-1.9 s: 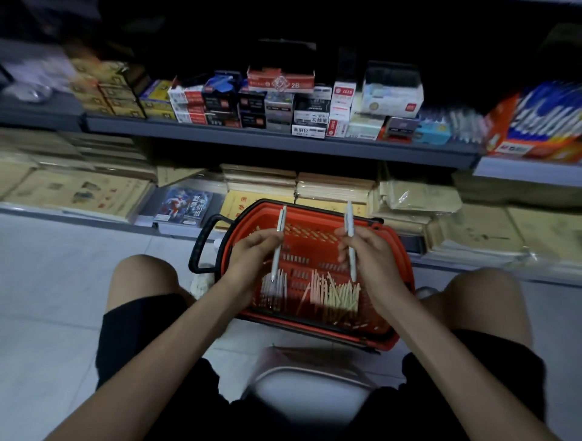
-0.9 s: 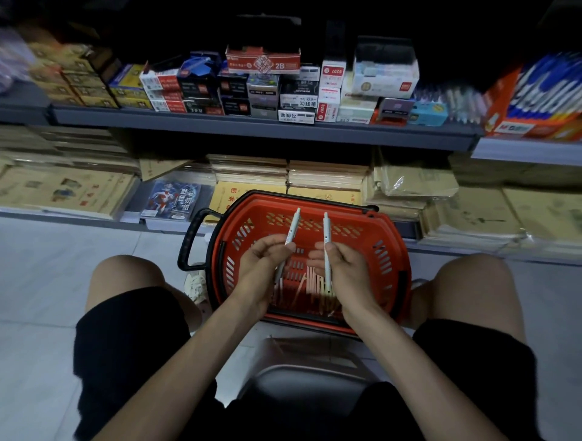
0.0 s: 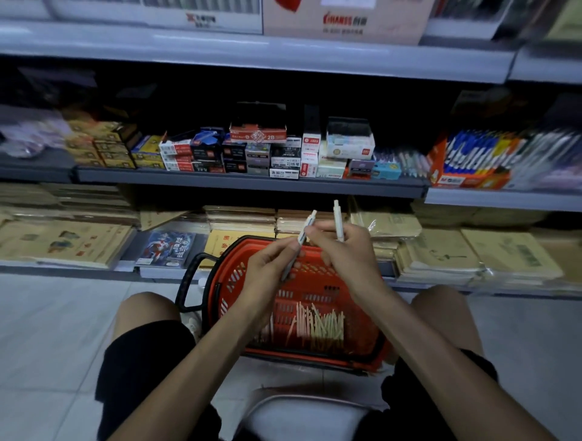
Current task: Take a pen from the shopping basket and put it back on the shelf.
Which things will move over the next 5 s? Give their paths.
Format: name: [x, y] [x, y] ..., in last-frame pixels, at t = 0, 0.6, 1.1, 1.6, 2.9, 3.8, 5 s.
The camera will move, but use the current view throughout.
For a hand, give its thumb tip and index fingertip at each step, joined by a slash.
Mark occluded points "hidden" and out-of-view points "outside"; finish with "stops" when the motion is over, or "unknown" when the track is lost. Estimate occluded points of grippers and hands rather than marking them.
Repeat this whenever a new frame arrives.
white click pen: [298, 244] [286, 102] outside outside outside outside hidden
white click pen: [340, 232] [335, 64] outside outside outside outside [278, 164]
left hand: [295, 245]/[305, 245] [282, 116]/[285, 112] outside outside outside outside outside
right hand: [310, 226]/[310, 228] [285, 83]/[293, 74] outside outside outside outside outside

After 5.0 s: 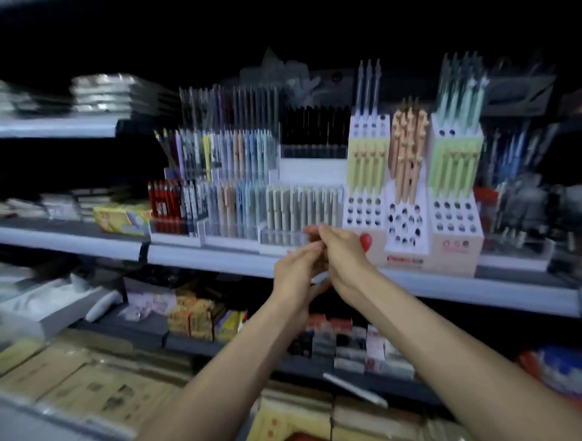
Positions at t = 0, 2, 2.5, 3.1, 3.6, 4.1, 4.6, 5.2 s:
white click pen: hidden hidden hidden hidden outside [330, 437] [316, 359] [311, 253]
white click pen: hidden hidden hidden hidden outside [362, 440] [371, 373] [353, 206]

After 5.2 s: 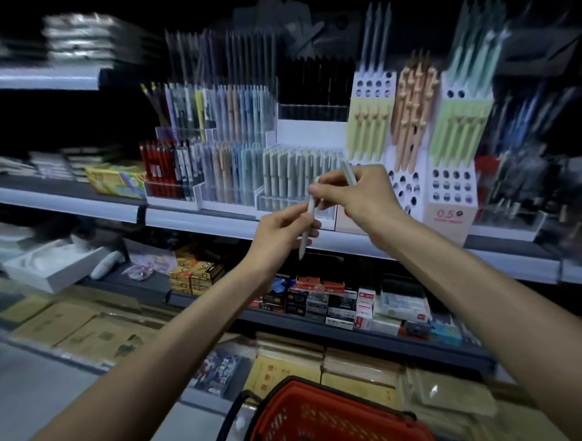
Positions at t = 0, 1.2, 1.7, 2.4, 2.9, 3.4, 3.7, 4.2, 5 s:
white click pen: [306, 225] [297, 176] [296, 178] [296, 170] hidden hidden hidden hidden hidden
white click pen: [351, 179] [318, 144] [311, 145] [322, 147] [334, 204] [324, 207] [321, 186] [310, 158] [308, 175]
left hand: [310, 216]/[316, 210] [294, 183]/[296, 186] [293, 186]/[297, 193] [294, 189]/[296, 195] [336, 219]/[338, 218] [325, 216]/[321, 214] [321, 191]/[320, 190] [306, 169]/[309, 174] [302, 186]/[304, 188]
right hand: [313, 188]/[319, 189] [294, 159]/[304, 156] [291, 158]/[302, 160] [298, 153]/[314, 158] [330, 172]/[325, 197] [322, 176]/[330, 181] [327, 154]/[330, 156] [309, 144]/[313, 138] [305, 159]/[314, 154]

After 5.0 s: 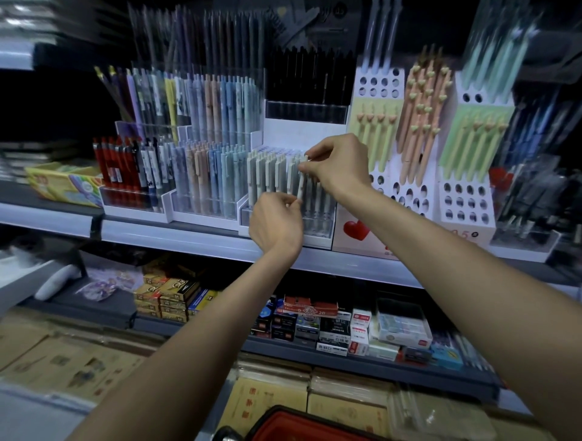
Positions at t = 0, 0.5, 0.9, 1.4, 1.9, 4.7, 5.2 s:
left hand: [295, 198]/[296, 199] [293, 200]/[295, 208] [294, 204]/[295, 209] [290, 208]/[293, 211] [315, 240]/[283, 204] unknown
right hand: [299, 166]/[309, 161] [294, 167]/[302, 163] [300, 169]/[304, 163] [316, 160]/[321, 149] [321, 226]/[348, 182] unknown

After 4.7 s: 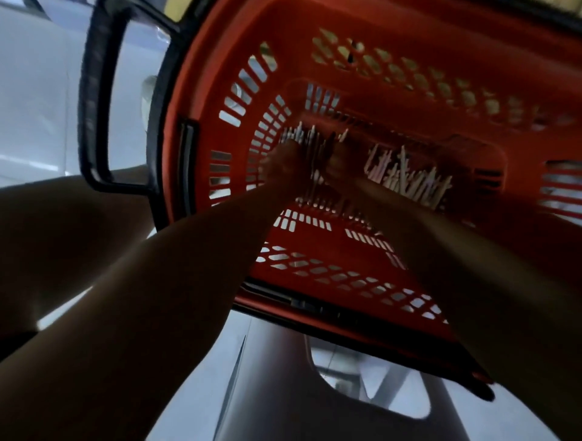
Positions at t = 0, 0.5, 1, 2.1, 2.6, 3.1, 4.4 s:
white click pen: hidden hidden [350, 154] outside outside hidden hidden

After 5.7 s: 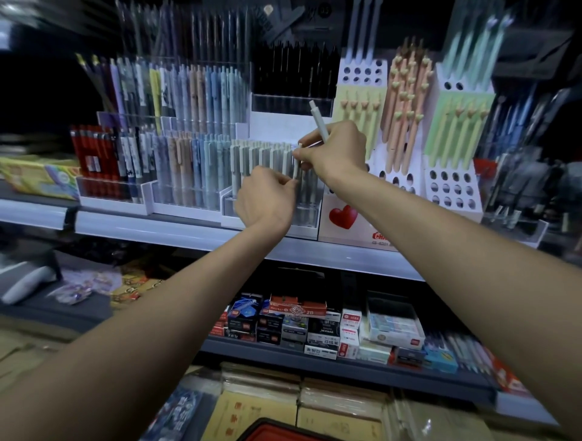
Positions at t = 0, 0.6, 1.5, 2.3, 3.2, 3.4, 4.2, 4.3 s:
white click pen: [321, 125] [314, 124] [315, 130] [349, 228] [316, 186] [318, 163] [309, 175] [307, 175]
left hand: [294, 178]/[294, 190] [291, 177]/[292, 189] [289, 183]/[288, 190] [310, 228]/[310, 237] [320, 199]/[317, 202] [318, 175]/[316, 179] [305, 186]/[304, 192] [304, 187]/[301, 192]
right hand: [296, 152]/[305, 150] [292, 155]/[302, 151] [290, 156]/[300, 154] [320, 202]/[326, 207] [324, 148]/[328, 144] [324, 135]/[325, 129] [314, 158]/[316, 157] [311, 159]/[315, 156]

